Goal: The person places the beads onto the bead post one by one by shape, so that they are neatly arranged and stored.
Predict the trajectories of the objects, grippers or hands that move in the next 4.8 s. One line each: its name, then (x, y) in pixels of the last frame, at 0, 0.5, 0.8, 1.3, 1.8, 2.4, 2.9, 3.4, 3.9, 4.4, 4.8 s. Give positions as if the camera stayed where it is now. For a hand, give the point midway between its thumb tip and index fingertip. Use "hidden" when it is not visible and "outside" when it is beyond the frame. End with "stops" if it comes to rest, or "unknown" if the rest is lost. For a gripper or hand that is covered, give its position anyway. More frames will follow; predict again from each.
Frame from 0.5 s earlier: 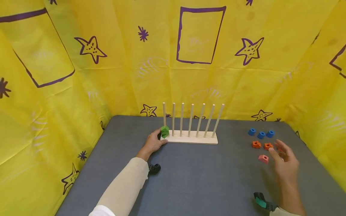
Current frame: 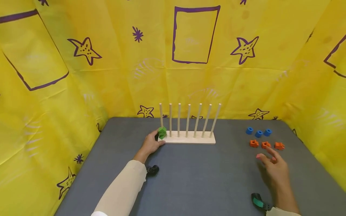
pink wooden bead: (258, 157) (260, 158) (260, 156) (255, 141) (233, 120) (206, 101) (189, 96) (183, 99) (179, 103) (179, 106) (179, 114)
right hand: (264, 152) (261, 158) (260, 155) (257, 141) (236, 119) (207, 100) (188, 95) (182, 97) (179, 100) (179, 102) (179, 109)

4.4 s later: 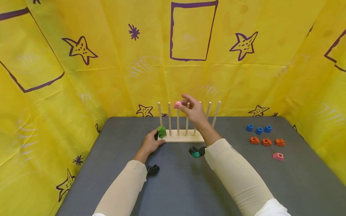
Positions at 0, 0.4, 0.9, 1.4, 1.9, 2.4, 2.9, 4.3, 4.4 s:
pink wooden bead: (178, 105) (178, 113) (178, 119) (178, 126) (179, 133) stops
right hand: (178, 100) (178, 108) (177, 116) (177, 124) (178, 130) (183, 129) (193, 125) (286, 136) (291, 137)

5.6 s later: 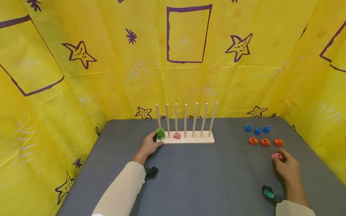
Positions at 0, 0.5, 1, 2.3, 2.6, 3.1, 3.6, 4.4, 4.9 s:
pink wooden bead: (277, 157) (276, 157) (278, 153) (255, 114) (241, 108) (215, 97) (195, 95) (180, 98) (177, 102)
right hand: (279, 153) (279, 155) (282, 152) (257, 115) (242, 108) (215, 96) (193, 94) (176, 98) (172, 101)

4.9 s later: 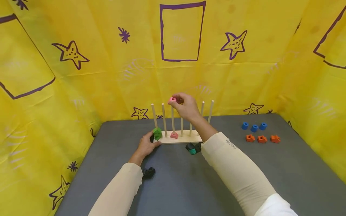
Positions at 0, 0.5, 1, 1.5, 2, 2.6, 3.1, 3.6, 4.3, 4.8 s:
pink wooden bead: (172, 101) (172, 104) (172, 110) (172, 119) (173, 128) (174, 132) stops
right hand: (168, 100) (168, 103) (170, 105) (171, 115) (171, 125) (173, 127) (179, 123) (185, 122) (206, 120) (223, 122)

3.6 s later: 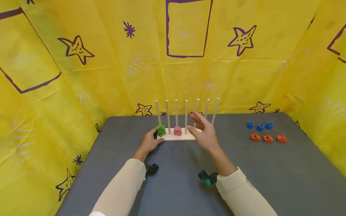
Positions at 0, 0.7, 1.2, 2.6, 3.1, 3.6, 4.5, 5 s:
orange star-shaped bead: (255, 137) (255, 137) (255, 137) (255, 137) (254, 137) (252, 136) (254, 119) (247, 107)
right hand: (189, 120) (211, 119) (228, 121) (258, 134) (255, 136) (253, 135) (253, 116) (247, 106)

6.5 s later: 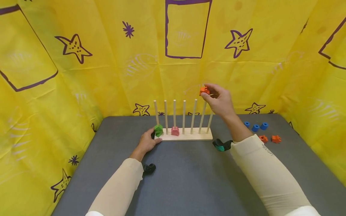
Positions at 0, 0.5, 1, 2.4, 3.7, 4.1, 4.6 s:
orange star-shaped bead: (204, 91) (198, 94) (196, 99) (193, 115) (191, 131) stops
right hand: (201, 89) (195, 93) (193, 97) (192, 115) (192, 127) (199, 124) (212, 121)

